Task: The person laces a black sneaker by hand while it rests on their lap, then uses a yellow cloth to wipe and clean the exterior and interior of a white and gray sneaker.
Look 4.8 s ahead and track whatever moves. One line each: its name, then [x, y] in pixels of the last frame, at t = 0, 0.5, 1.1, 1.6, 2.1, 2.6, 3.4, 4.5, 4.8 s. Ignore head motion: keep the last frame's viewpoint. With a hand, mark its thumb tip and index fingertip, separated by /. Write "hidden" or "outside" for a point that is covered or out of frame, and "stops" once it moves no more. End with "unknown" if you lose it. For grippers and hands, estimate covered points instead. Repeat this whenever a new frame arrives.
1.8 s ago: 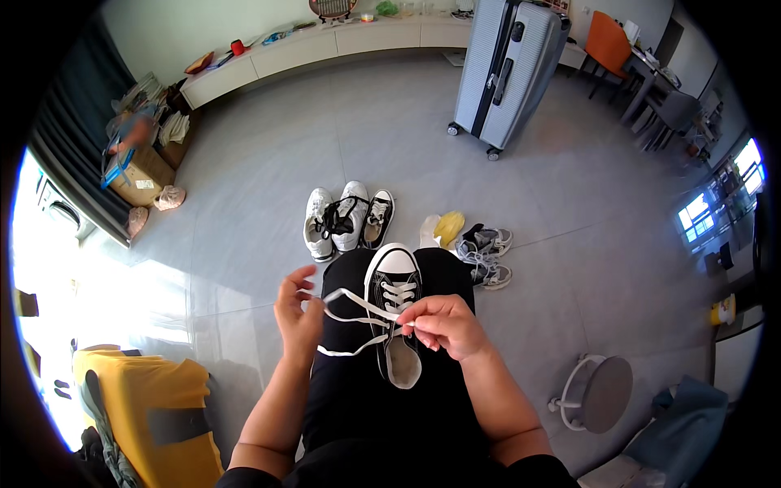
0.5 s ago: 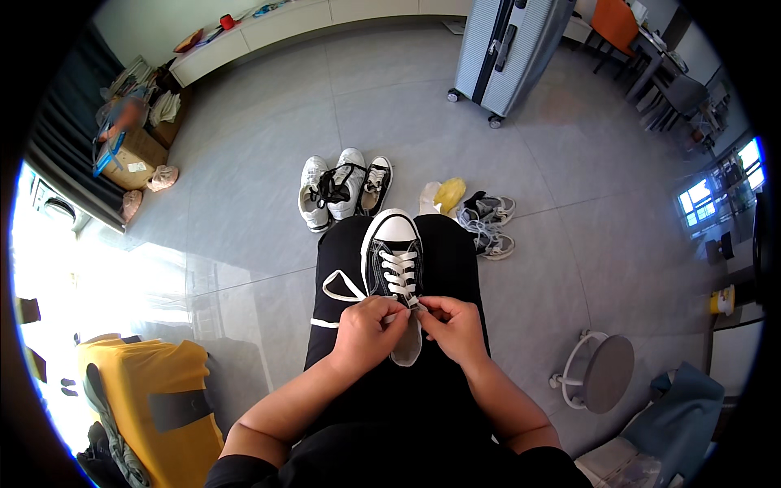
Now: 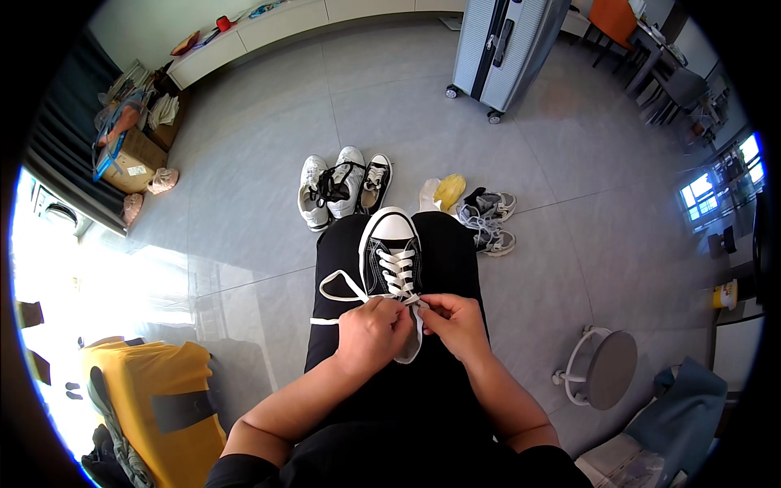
black canvas sneaker with white toe cap: [393, 278] [393, 279] [394, 281] [395, 281] [395, 280] [394, 281] [393, 281] [394, 228] [393, 225]
white shoelace: [394, 281] [395, 281] [397, 284] [402, 284] [402, 285] [398, 286] [397, 286] [397, 228] [397, 225]
left hand: [405, 311]/[400, 311] [410, 311]/[405, 311] [404, 315]/[389, 301] [390, 302]/[390, 289] [389, 304]/[389, 292] [393, 322]/[376, 292] [382, 320]/[381, 317] [371, 260]/[364, 259] [378, 255]/[371, 251]
right hand: [419, 310]/[416, 299] [418, 311]/[416, 300] [435, 296]/[432, 296] [529, 268]/[520, 264] [562, 269]/[555, 266] [451, 298]/[450, 283] [456, 305]/[459, 296] [422, 260]/[425, 252] [419, 255]/[424, 249]

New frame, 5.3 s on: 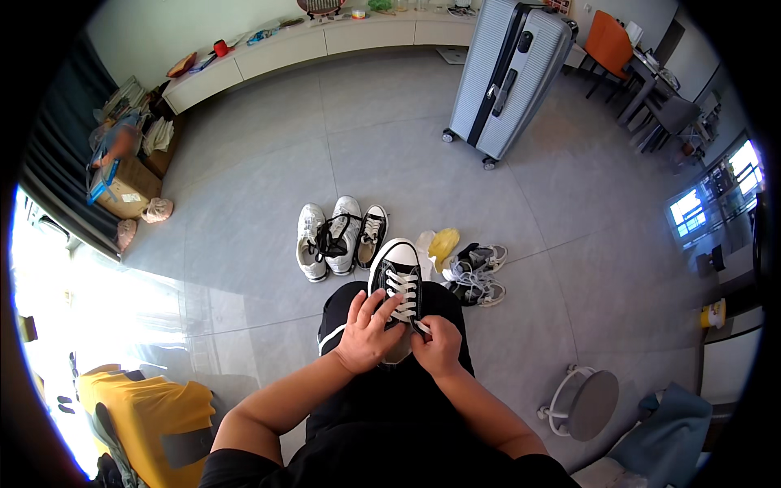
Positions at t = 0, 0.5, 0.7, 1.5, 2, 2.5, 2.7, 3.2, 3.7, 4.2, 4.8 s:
black canvas sneaker with white toe cap: [397, 299] [397, 301] [401, 332] stops
white shoelace: [402, 299] [400, 303] [403, 332] [402, 326] [400, 332] [399, 335] [403, 336] [402, 334] stops
left hand: [395, 332]/[402, 326] [390, 332]/[393, 325] [386, 363]/[392, 353] [396, 357]/[404, 344] [408, 370]/[409, 362] [398, 351]/[396, 365] [403, 356]/[404, 363] [408, 357]/[406, 356] [406, 354]/[405, 356] [404, 351]/[397, 361] [398, 351]/[400, 356]
right hand: [418, 329]/[423, 326] [416, 335]/[418, 330] [408, 363]/[415, 361] [407, 362]/[415, 354] [407, 363]/[418, 356] [407, 372]/[409, 361] [416, 354]/[418, 349] [412, 356]/[413, 351] [413, 351]/[417, 347] stops

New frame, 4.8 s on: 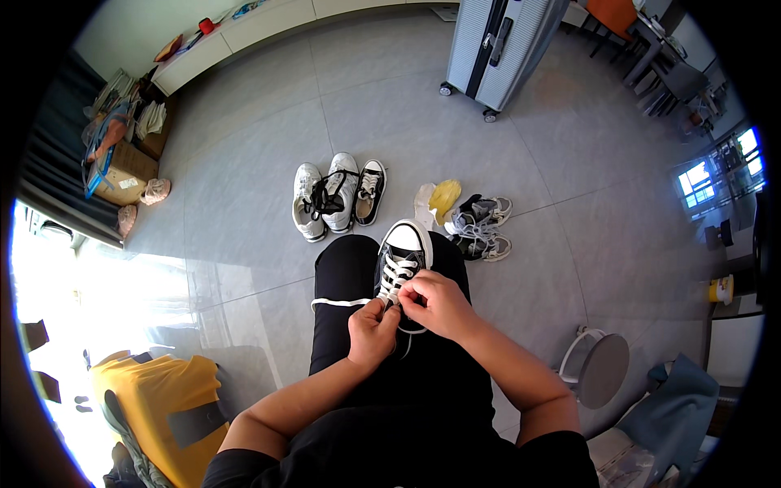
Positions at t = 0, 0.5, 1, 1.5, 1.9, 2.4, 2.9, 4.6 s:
white shoelace: [394, 283] [395, 286] [396, 289] [394, 293] [398, 290] [395, 290] [395, 290] [380, 302]
left hand: [393, 306]/[396, 312] [399, 309]/[402, 318] [402, 320]/[398, 336] [366, 318]/[366, 308] [387, 295]/[385, 286] [371, 296]/[372, 289] [369, 294]/[370, 286] [375, 343]/[383, 322]
right hand: [405, 302]/[406, 296] [411, 292]/[412, 289] [404, 336]/[412, 306] [399, 333]/[406, 305] [413, 286]/[415, 283] [414, 291]/[410, 285] [420, 280]/[422, 280] [403, 345]/[395, 335]

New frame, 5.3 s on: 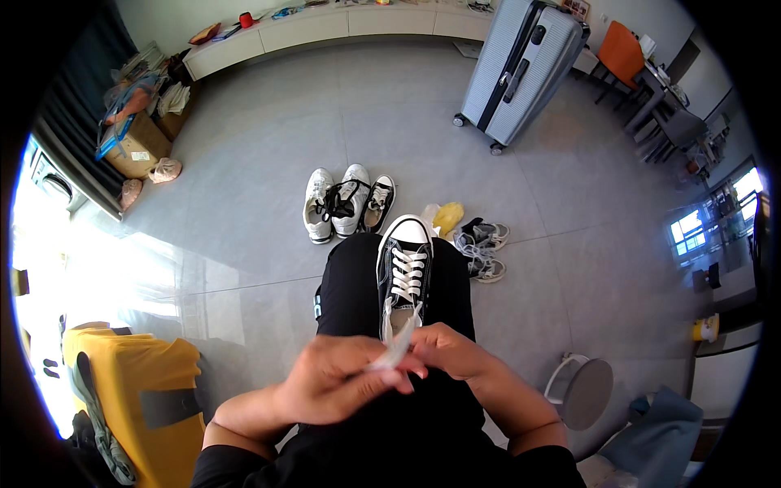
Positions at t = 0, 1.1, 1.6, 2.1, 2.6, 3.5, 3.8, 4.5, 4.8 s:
white shoelace: [405, 305] [398, 319] [407, 305] [407, 297] [405, 293] [407, 290] [402, 295] [398, 301] [398, 305]
left hand: [394, 376]/[413, 363] [383, 303]/[407, 313] [395, 333]/[387, 332] [382, 316]/[396, 310] [391, 285]/[384, 305] [409, 310]/[406, 301] [395, 311]/[391, 309] [379, 305]/[375, 305] [380, 309]/[374, 310]
right hand: [415, 356]/[380, 356] [413, 371]/[411, 377] [427, 305]/[439, 316] [424, 297]/[432, 306] [429, 312]/[436, 323] [418, 286]/[414, 282] [414, 309]/[407, 290] [393, 321]/[393, 299] [392, 332]/[396, 292]

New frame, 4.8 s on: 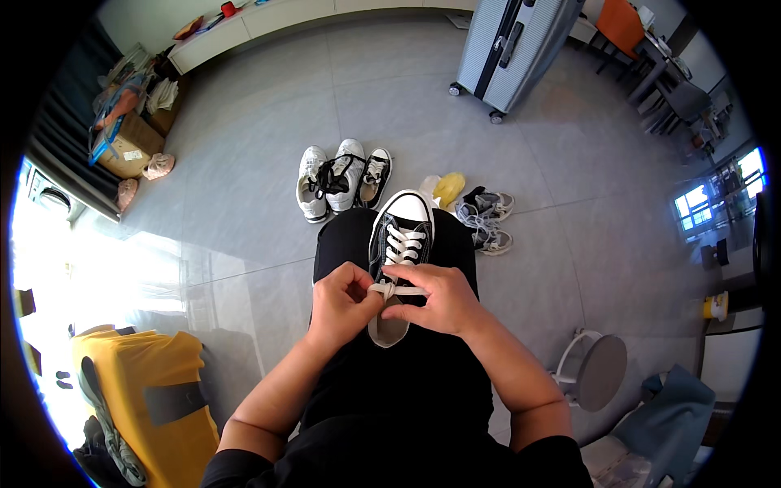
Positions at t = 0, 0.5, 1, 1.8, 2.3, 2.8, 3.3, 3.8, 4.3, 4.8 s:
black canvas sneaker with white toe cap: [399, 261] [399, 261] [399, 261] [399, 261] [399, 261] [401, 264] [400, 266] [399, 213] [392, 207] [401, 191]
white shoelace: [393, 282] [393, 287] [390, 290] [386, 287] [393, 292] [395, 291] [393, 235] stops
left hand: [372, 287]/[366, 288] [372, 297]/[363, 298] [373, 317]/[357, 296] [382, 319]/[355, 300] [384, 323]/[360, 316] [384, 331]/[389, 318] [379, 335]/[356, 327] [381, 276]/[369, 260] [383, 233]/[374, 233] [388, 218]/[387, 218]
right hand: [386, 312]/[388, 268] [387, 307]/[391, 291] [391, 317]/[391, 308] [388, 300]/[377, 283] [420, 308]/[418, 289] [395, 343]/[396, 334] [396, 339]/[422, 318] [406, 276]/[420, 258] [387, 242]/[394, 239] [407, 238]/[413, 238]

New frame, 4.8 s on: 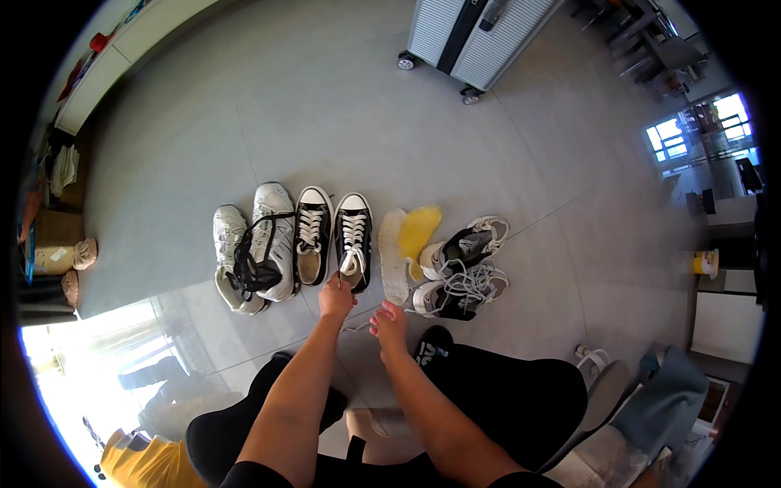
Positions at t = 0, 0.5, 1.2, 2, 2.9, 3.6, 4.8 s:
yellow insole: [419, 233] [419, 233] [365, 298] [402, 417] [418, 421] [402, 406] [422, 323]
white and gray sneaker: [465, 246] [465, 246] [465, 246] [465, 246] [465, 246] [465, 246] [416, 243]
left hand: [345, 282]/[343, 276] [364, 297]/[353, 296] [354, 268]/[361, 266] [415, 430]/[402, 422] [405, 467]/[394, 456] [420, 404]/[415, 387] [414, 283]/[417, 286]
right hand: [375, 311]/[383, 302] [403, 277]/[415, 265] [377, 353]/[374, 349] [442, 349]/[422, 366] [482, 339]/[471, 355] [427, 323]/[418, 338] [449, 316]/[442, 312]

